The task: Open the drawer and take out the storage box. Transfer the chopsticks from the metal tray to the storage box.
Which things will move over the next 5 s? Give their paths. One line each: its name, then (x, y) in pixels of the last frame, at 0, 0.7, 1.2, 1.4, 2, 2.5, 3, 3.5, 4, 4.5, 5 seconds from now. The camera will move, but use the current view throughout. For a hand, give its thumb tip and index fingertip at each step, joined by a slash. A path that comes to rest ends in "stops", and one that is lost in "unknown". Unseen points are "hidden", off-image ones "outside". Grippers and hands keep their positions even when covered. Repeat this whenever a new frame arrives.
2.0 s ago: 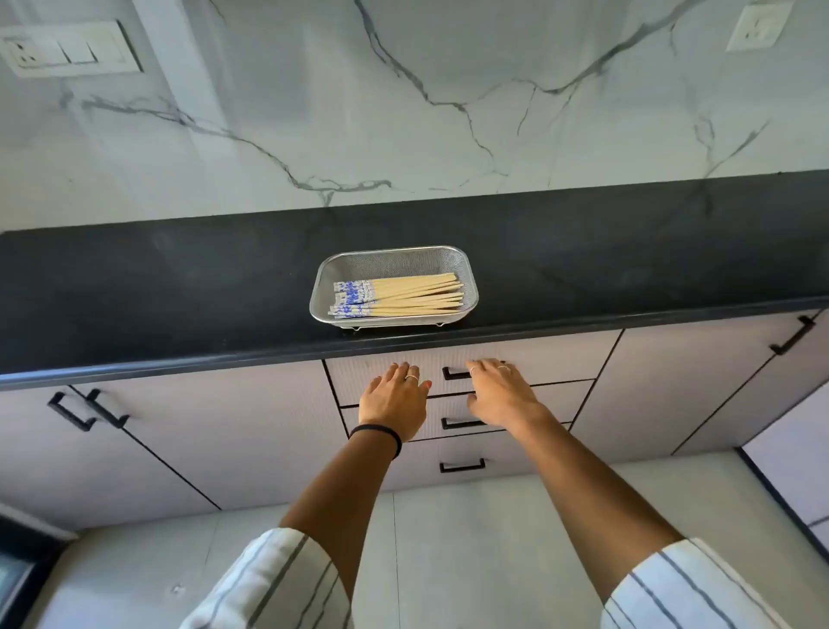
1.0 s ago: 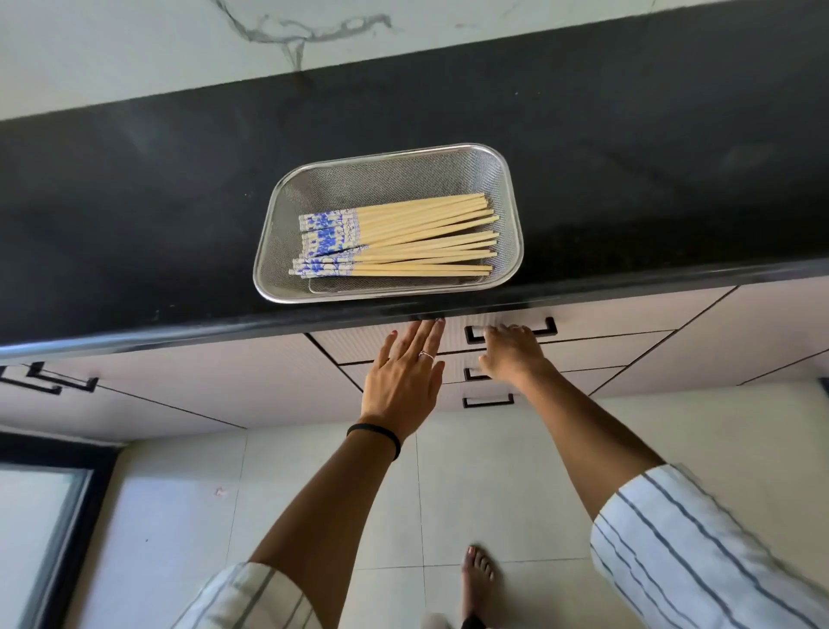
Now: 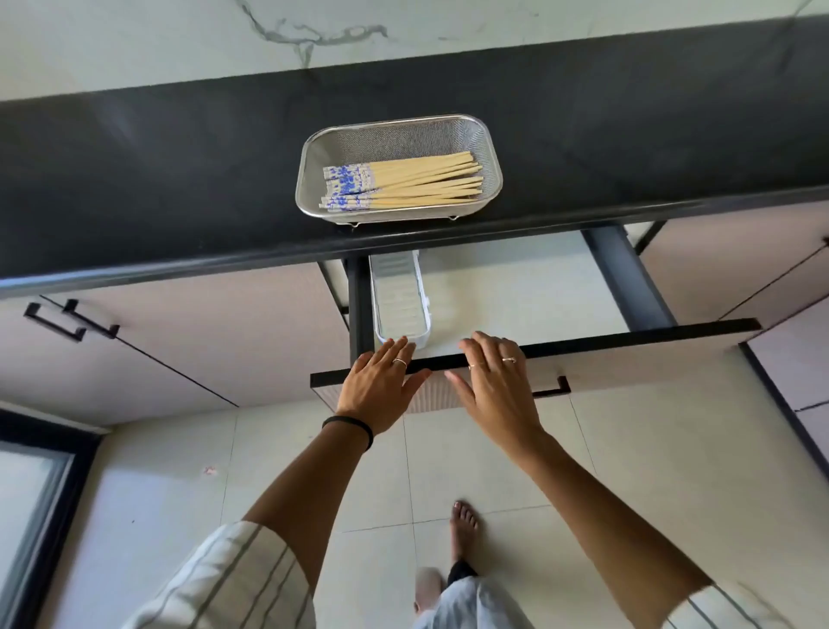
pink-fronted drawer with black handle: (512, 318) (522, 394) (528, 415) (529, 414) (524, 367) stops
bunch of blue-patterned wooden chopsticks: (399, 201) (399, 201) (399, 201) (399, 201) (399, 201) (399, 201) (399, 201) (400, 200) (402, 214) (411, 164) (448, 239)
left hand: (426, 370)/(412, 338) (447, 526)/(422, 499) (453, 561)/(425, 534) (456, 529)/(423, 528) (397, 472)/(390, 422) (383, 392)/(374, 346) (346, 238)/(317, 188) (355, 228)/(331, 206) (344, 233)/(332, 215) (339, 217)/(329, 216) (347, 212)/(333, 215)
right hand: (453, 370)/(468, 349) (451, 518)/(466, 522) (454, 554)/(468, 532) (450, 534)/(467, 532) (425, 441)/(440, 420) (419, 395)/(436, 385) (420, 172)/(415, 174) (422, 212)/(424, 195) (423, 224)/(424, 212) (449, 181)/(443, 185) (463, 256)/(459, 276)

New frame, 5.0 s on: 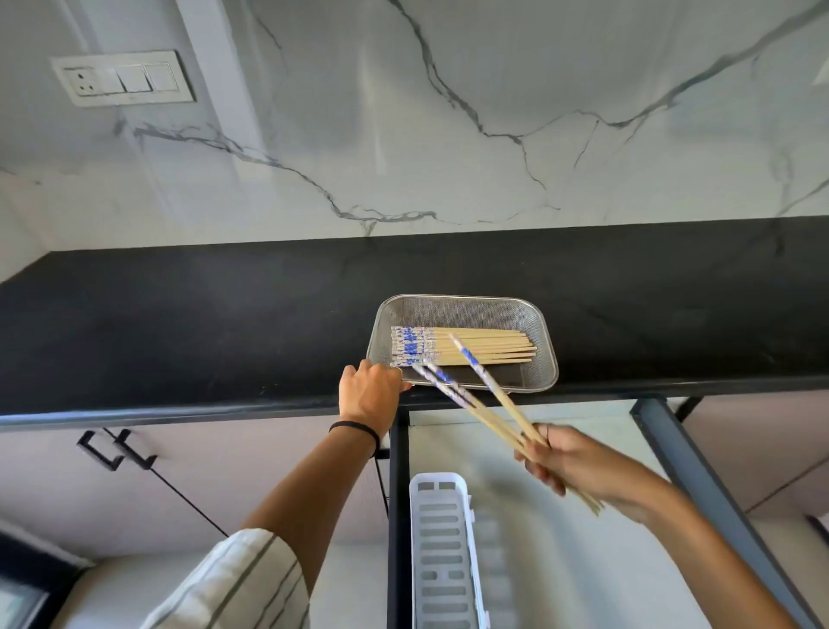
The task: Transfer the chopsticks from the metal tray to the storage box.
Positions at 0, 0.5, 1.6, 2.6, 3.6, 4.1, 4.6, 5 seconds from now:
bunch of blue-patterned wooden chopsticks: (508, 425) (488, 572) (441, 590) (430, 585) stops
left hand: (405, 377)/(390, 376) (411, 382)/(393, 383) (413, 391)/(394, 387) (411, 384)/(394, 379) (395, 372)/(386, 352) (397, 383)/(364, 339) (399, 395)/(362, 347) (399, 397)/(363, 347)
right hand: (519, 438)/(517, 459) (492, 582)/(482, 594) (451, 617)/(432, 607) (448, 616)/(440, 587) (442, 596)/(435, 572) (438, 586)/(438, 563) (450, 603)/(452, 566) (448, 607)/(449, 570)

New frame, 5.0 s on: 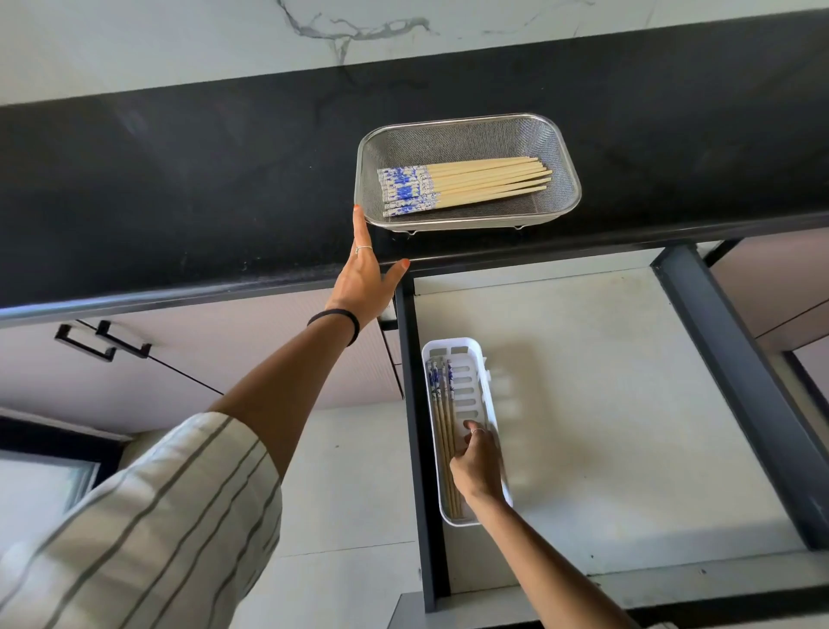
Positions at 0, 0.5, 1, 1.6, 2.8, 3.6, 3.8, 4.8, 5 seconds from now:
bunch of blue-patterned wooden chopsticks: hidden hidden (460, 195) (464, 202) (504, 336) (473, 435) (473, 436) (458, 429) (457, 430)
left hand: (405, 261)/(356, 204) (400, 265)/(355, 204) (406, 266)/(364, 200) (404, 283)/(370, 216) (401, 289)/(370, 215) (400, 293)/(369, 215) stops
right hand: (468, 453)/(466, 423) (462, 440)/(454, 415) (494, 223)/(482, 211) (484, 211)/(473, 184) (488, 341)/(482, 351) (465, 431)/(469, 424) (466, 434)/(471, 425) (465, 453)/(462, 407) (465, 453)/(465, 407)

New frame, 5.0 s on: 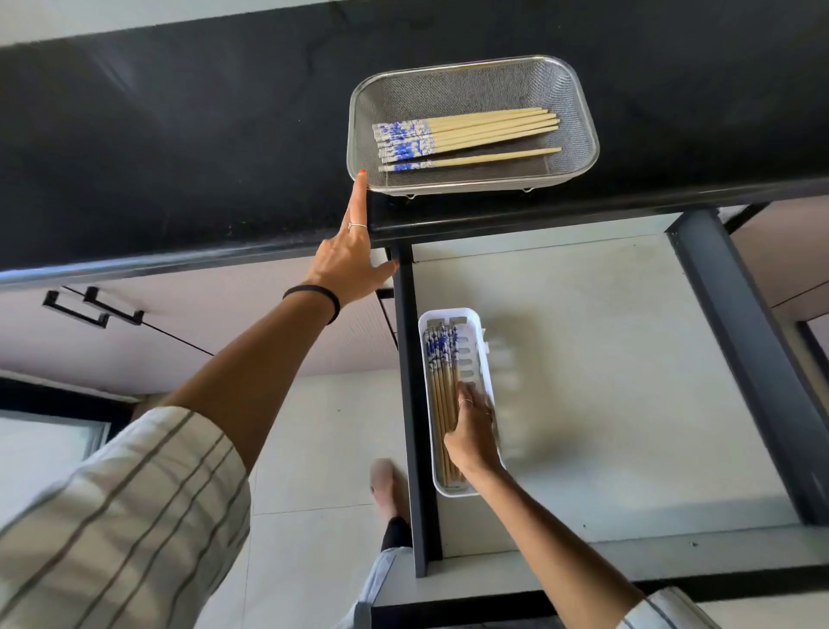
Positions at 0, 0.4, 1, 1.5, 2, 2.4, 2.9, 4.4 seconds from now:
right hand: (461, 425)/(462, 379) (465, 427)/(458, 375) (460, 445)/(456, 421) (464, 433)/(460, 388) (460, 433)/(443, 387) (460, 428)/(447, 380) (463, 424)/(455, 375) (486, 173)/(480, 125)

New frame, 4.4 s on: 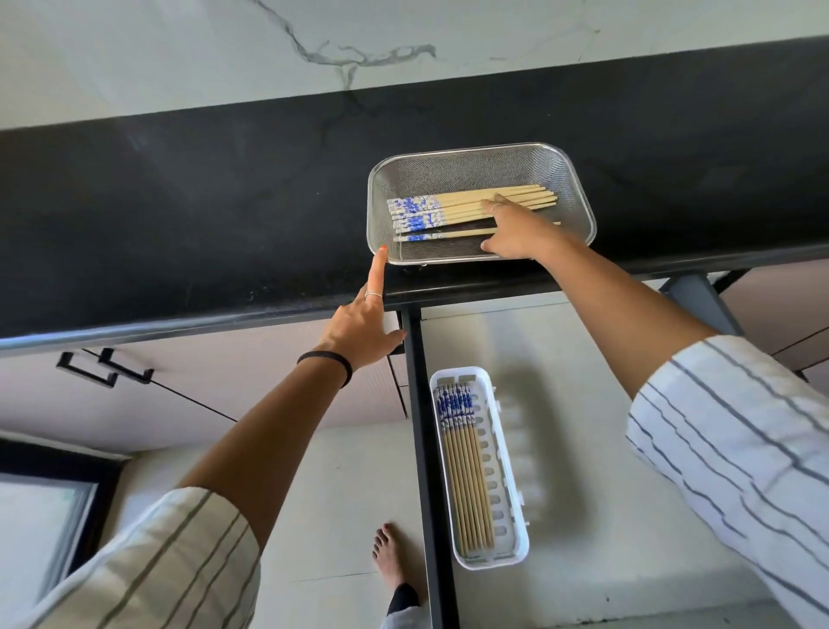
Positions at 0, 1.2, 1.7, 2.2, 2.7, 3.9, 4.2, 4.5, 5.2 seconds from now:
bunch of blue-patterned wooden chopsticks: (473, 219) (490, 207) (525, 309) (495, 466) (486, 462) (481, 459) stops
right hand: (493, 243)/(486, 201) (512, 211)/(487, 197) (524, 332)/(521, 338) (495, 468)/(500, 467) (488, 452)/(498, 432) (475, 488)/(469, 457) (471, 490)/(465, 457) (473, 490)/(477, 448) (464, 484)/(450, 455)

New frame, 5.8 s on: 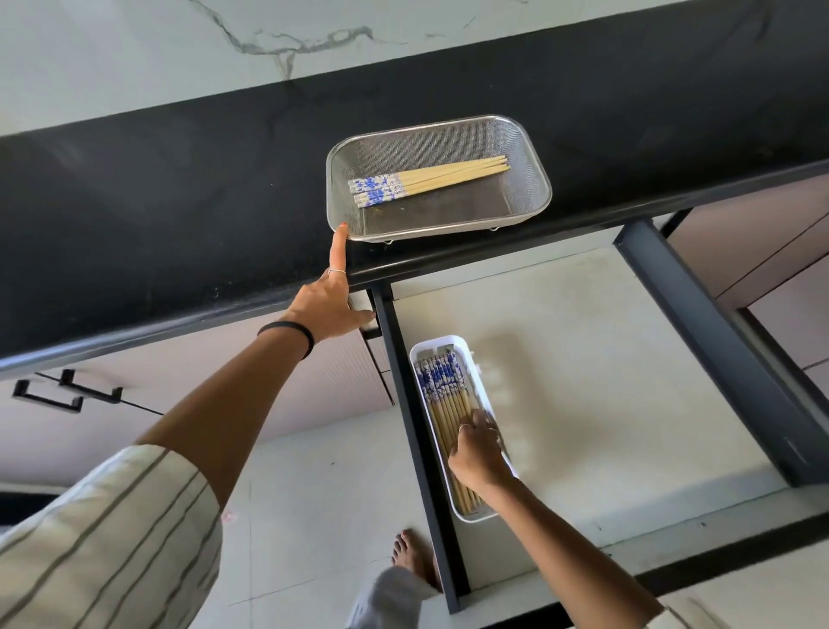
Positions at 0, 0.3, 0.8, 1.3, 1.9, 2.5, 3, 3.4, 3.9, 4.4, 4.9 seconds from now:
bunch of blue-patterned wooden chopsticks: (429, 179) (429, 179) (429, 179) (429, 179) (429, 179) (429, 179) (429, 179) (429, 179) (429, 181) (436, 194) (442, 195)
right hand: (464, 450)/(466, 434) (467, 451)/(465, 439) (464, 449)/(453, 440) (472, 448)/(464, 425) (469, 446)/(449, 412) (473, 459)/(446, 413) (469, 450)/(437, 410) (463, 323)/(444, 312) (442, 206)/(442, 174) (455, 202)/(438, 176) (469, 191)/(442, 175)

